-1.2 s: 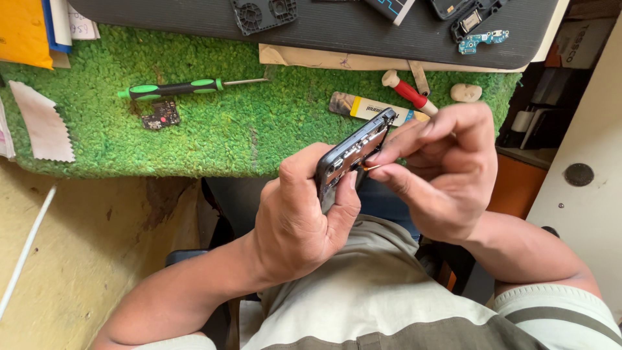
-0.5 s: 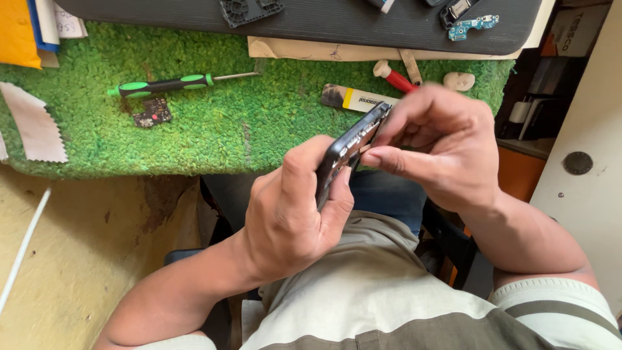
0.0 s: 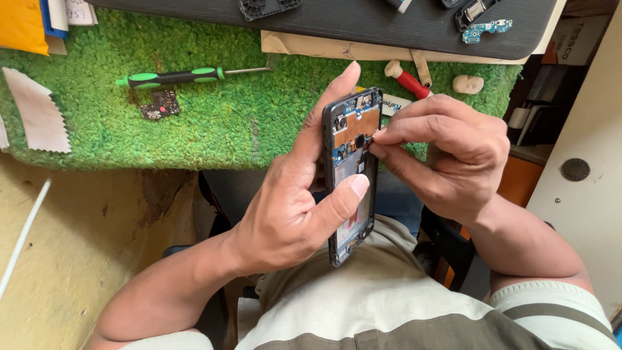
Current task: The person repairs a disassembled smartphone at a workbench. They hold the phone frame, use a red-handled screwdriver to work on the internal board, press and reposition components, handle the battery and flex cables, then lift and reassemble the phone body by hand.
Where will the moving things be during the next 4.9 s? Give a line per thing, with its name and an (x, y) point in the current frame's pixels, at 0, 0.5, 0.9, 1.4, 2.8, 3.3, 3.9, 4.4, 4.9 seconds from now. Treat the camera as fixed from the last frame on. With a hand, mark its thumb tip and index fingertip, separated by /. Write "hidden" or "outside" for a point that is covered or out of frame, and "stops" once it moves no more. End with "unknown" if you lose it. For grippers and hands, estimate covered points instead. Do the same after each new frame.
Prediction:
disassembled black smartphone: (353, 175) (353, 172) (355, 176) (361, 188) (352, 197) (350, 198) (350, 198) (345, 200) (342, 204)
small flex cable with black connector: (365, 141) (364, 141) (360, 142) (356, 148) (356, 162) (357, 164) (355, 162) hidden hidden
left hand: (361, 183)/(346, 70) (364, 187)/(339, 80) (357, 184)/(334, 84) (358, 195)/(347, 97) (358, 193)/(355, 102) (360, 191)/(356, 102) (365, 189)/(361, 94) (353, 186)/(351, 91) (349, 193)/(351, 95)
right hand: (377, 148)/(385, 134) (374, 143)/(378, 127) (363, 140)/(375, 127) (362, 151)/(371, 137) (366, 164)/(367, 152) (365, 170)/(373, 153) (371, 162)/(373, 154) (363, 159)/(369, 145) (359, 156)/(365, 145)

